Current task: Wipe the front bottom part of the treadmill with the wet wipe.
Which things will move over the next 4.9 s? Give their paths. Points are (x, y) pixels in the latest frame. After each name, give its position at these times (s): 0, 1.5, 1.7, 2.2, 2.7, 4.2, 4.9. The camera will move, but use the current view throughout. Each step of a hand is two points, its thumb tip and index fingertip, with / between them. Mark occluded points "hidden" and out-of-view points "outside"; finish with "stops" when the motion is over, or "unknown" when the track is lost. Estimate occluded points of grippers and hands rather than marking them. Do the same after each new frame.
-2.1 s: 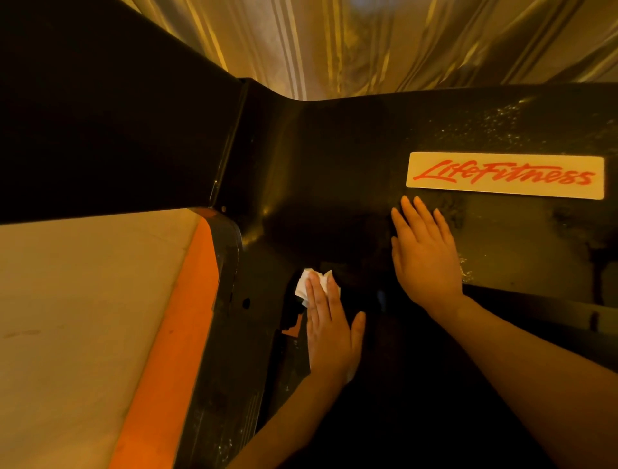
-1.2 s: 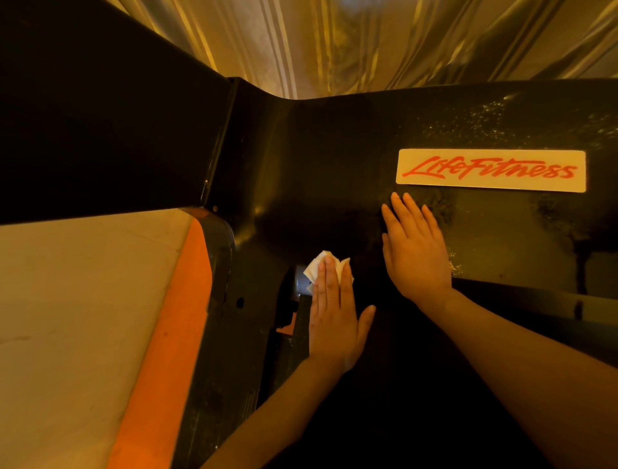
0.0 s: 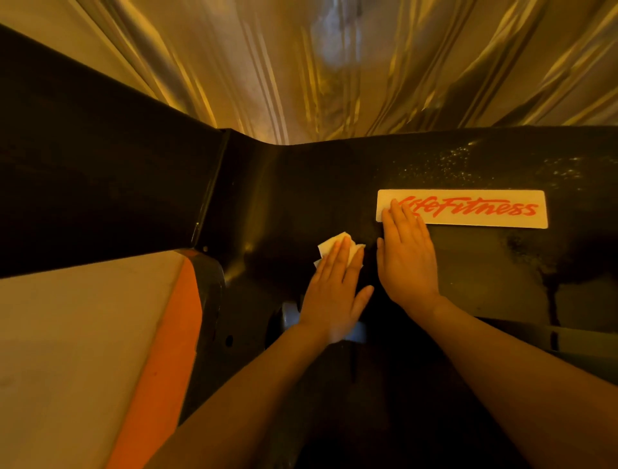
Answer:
folded white wet wipe: (339, 252) (357, 151) (354, 151) (374, 169) (377, 171) (392, 157) (402, 166)
left hand: (370, 285)/(358, 245) (336, 169)/(325, 151) (334, 169)/(326, 153) (336, 173)/(328, 155) (341, 184)/(330, 160) (344, 188)/(335, 163) (357, 183)/(349, 161)
right hand: (379, 239)/(388, 211) (376, 176)/(377, 145) (357, 173)/(346, 146) (376, 187)/(368, 167) (375, 202)/(363, 171) (377, 183)/(378, 152) (384, 194)/(387, 161)

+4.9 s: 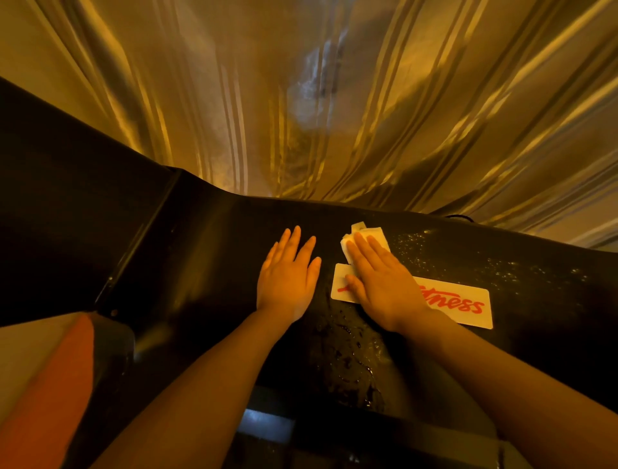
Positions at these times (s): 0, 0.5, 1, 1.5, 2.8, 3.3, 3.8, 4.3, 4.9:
folded white wet wipe: (364, 245) (371, 250) (375, 217) (380, 251) (396, 233) (400, 247) (410, 247) (417, 233) (419, 259)
left hand: (316, 253)/(309, 227) (330, 257)/(326, 229) stops
right hand: (343, 270)/(348, 235) (350, 278)/(355, 242) (353, 236)/(362, 207) (358, 283)/(364, 244) (364, 257)/(381, 222) (367, 273)/(385, 236) (372, 272)/(394, 237) (382, 256)/(403, 223) (384, 287)/(401, 248)

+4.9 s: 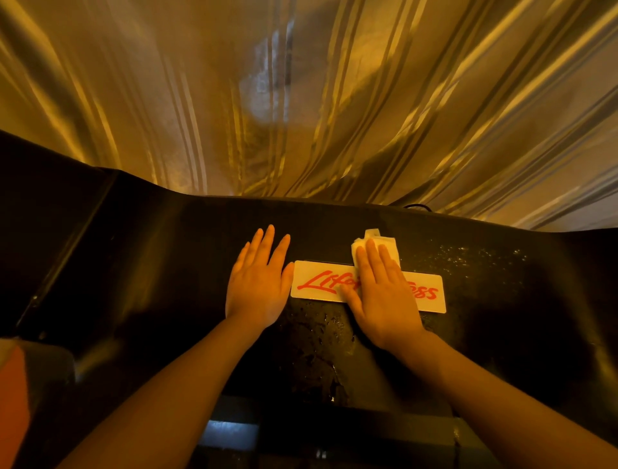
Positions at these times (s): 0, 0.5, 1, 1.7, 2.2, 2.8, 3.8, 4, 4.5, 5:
folded white wet wipe: (375, 251) (381, 229) (384, 242) (394, 252) (402, 233) (410, 232) (421, 223) (423, 237) (428, 228) (423, 255)
right hand: (342, 282)/(359, 241) (344, 254)/(369, 219) (349, 268)/(370, 230) (362, 281)/(380, 241) (368, 254)/(390, 221) (375, 251)/(399, 220) (383, 242)/(409, 212) (384, 259)/(411, 225) (391, 250)/(417, 217) (387, 277)/(409, 240)

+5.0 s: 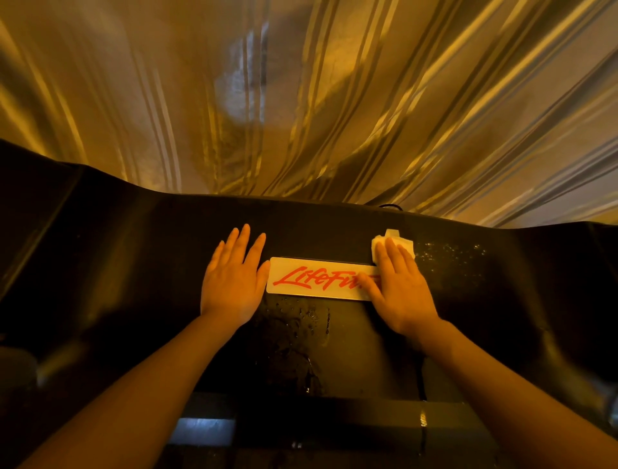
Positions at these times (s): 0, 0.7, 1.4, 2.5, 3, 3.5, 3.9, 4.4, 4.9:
folded white wet wipe: (392, 250) (305, 276) (316, 277) (308, 292) (328, 275) (337, 275) (349, 277) (358, 286) (377, 286)
left hand: (268, 257)/(259, 227) (253, 286)/(246, 254) (251, 290)/(245, 257) (250, 294)/(243, 262) (250, 296)/(244, 263) stops
right hand: (359, 271)/(379, 237) (278, 314)/(288, 278) (288, 316)/(297, 265) (272, 338)/(287, 282) (291, 313)/(310, 262) (306, 313)/(321, 261) (316, 312)/(333, 262) (321, 321)/(343, 273) (337, 316)/(362, 271)

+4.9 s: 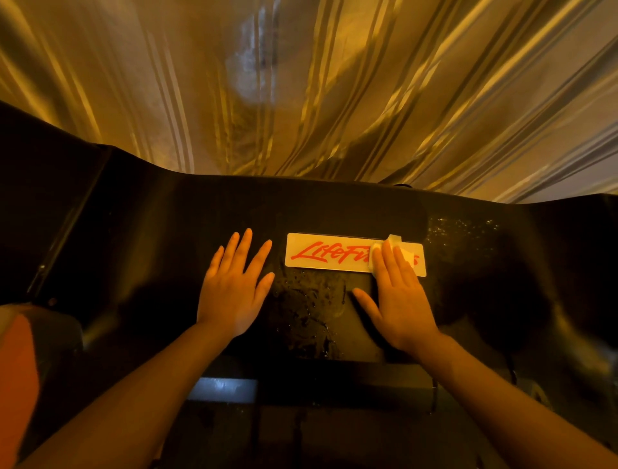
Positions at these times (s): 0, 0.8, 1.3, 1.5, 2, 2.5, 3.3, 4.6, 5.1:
folded white wet wipe: (391, 258) (411, 264) (367, 284) (324, 282) (361, 285) (370, 296) (349, 312) (303, 334) (394, 345)
left hand: (269, 272)/(262, 243) (269, 272)/(261, 244) (269, 273)/(262, 243) (269, 271)/(261, 243) (269, 273)/(261, 242) (265, 276)/(262, 248) (250, 296)/(251, 264) (246, 308)/(245, 274) (247, 308)/(245, 274)
right hand: (353, 287)/(376, 245) (375, 289)/(399, 249) (330, 321)/(347, 272) (292, 324)/(304, 272) (331, 321)/(343, 274) (333, 331)/(351, 282) (318, 357)/(332, 303) (282, 393)/(287, 331) (370, 397)/(377, 338)

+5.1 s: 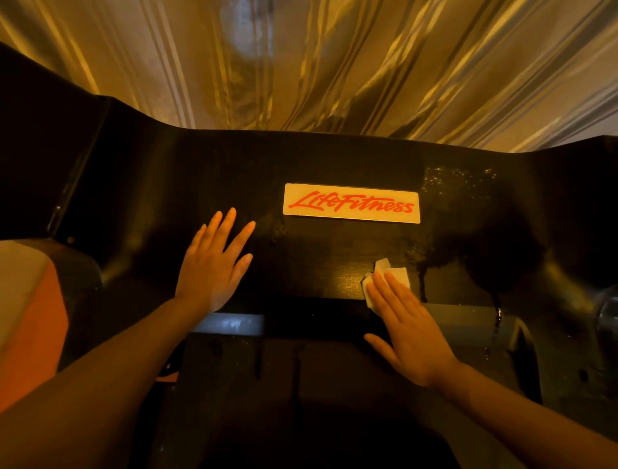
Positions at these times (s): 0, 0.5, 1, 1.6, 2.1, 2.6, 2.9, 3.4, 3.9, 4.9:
folded white wet wipe: (385, 284) (323, 298) (293, 307) (270, 302) (270, 306) (296, 308) (297, 325) (311, 315) (326, 322) (369, 312)
right hand: (362, 330)/(370, 279) (316, 354)/(306, 304) (296, 361)/(279, 316) (280, 359)/(258, 314) (285, 355)/(260, 314) (297, 363)/(281, 312) (306, 382)/(287, 333) (318, 373)/(299, 324) (335, 380)/(315, 329) (369, 362)/(354, 317)

